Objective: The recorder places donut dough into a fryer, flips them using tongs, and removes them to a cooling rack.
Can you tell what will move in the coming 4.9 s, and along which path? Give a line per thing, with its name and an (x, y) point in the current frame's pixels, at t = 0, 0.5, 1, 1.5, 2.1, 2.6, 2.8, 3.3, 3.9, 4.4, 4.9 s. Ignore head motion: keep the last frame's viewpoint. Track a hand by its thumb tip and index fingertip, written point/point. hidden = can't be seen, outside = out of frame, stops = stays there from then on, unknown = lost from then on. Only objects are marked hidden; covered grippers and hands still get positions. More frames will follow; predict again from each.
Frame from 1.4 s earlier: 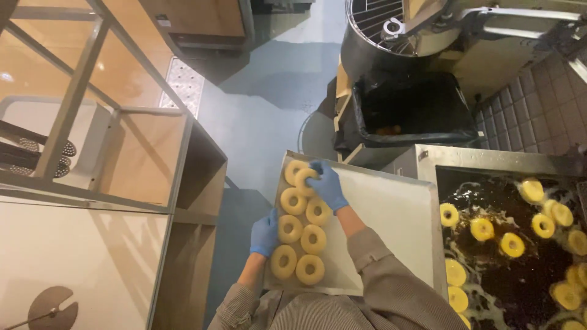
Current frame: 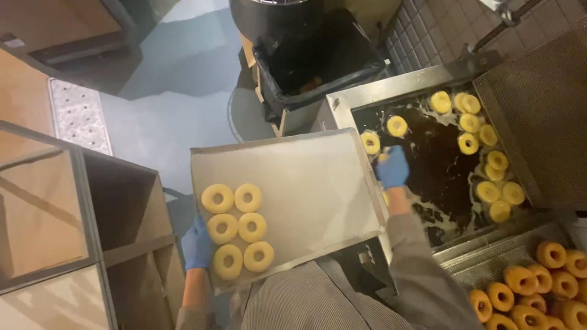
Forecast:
metal baking tray: (286, 207) (302, 196) (297, 193) (292, 196) (299, 194) (295, 188) (296, 188) (292, 197) (305, 189) (303, 188) (300, 190)
donut dough ring: (384, 158) (412, 175) stops
donut dough ring: (386, 152) (449, 109) stops
donut dough ring: (248, 197) (248, 197) (242, 200) (281, 168) (369, 167) stops
donut dough ring: (217, 198) (217, 198) (217, 198) (285, 161) (455, 134) stops
donut dough ring: (252, 226) (252, 226) (252, 226) (252, 226) (252, 226) (253, 228) (234, 229) (345, 170) (392, 153) stops
donut dough ring: (222, 228) (222, 228) (222, 228) (222, 228) (222, 228) (222, 228) (222, 228) (341, 165) (403, 143) stops
donut dough ring: (259, 256) (259, 256) (259, 256) (259, 256) (259, 256) (259, 256) (259, 256) (259, 256) (259, 256) (273, 264) (268, 236)
donut dough ring: (227, 261) (227, 261) (227, 261) (227, 261) (227, 261) (227, 261) (227, 261) (227, 261) (227, 261) (227, 261) (265, 241)
left hand: (201, 220)/(204, 223) (210, 209)/(216, 220) (211, 210)/(218, 222) (212, 218)/(211, 213) (211, 209)/(216, 223) (213, 217)/(212, 209) (210, 211)/(218, 220) (208, 212)/(215, 226) (221, 209)/(226, 218) (220, 208)/(226, 219) (218, 205)/(223, 214)
right hand: (383, 155)/(389, 151) (271, 181)/(269, 173) (251, 192)/(254, 182) (294, 168)/(302, 151) (312, 165)/(310, 163) (259, 224)/(261, 218) (236, 223)/(231, 207) (342, 170)/(352, 159) (276, 229)/(272, 216) (275, 264)/(275, 252) (270, 239)/(273, 225)

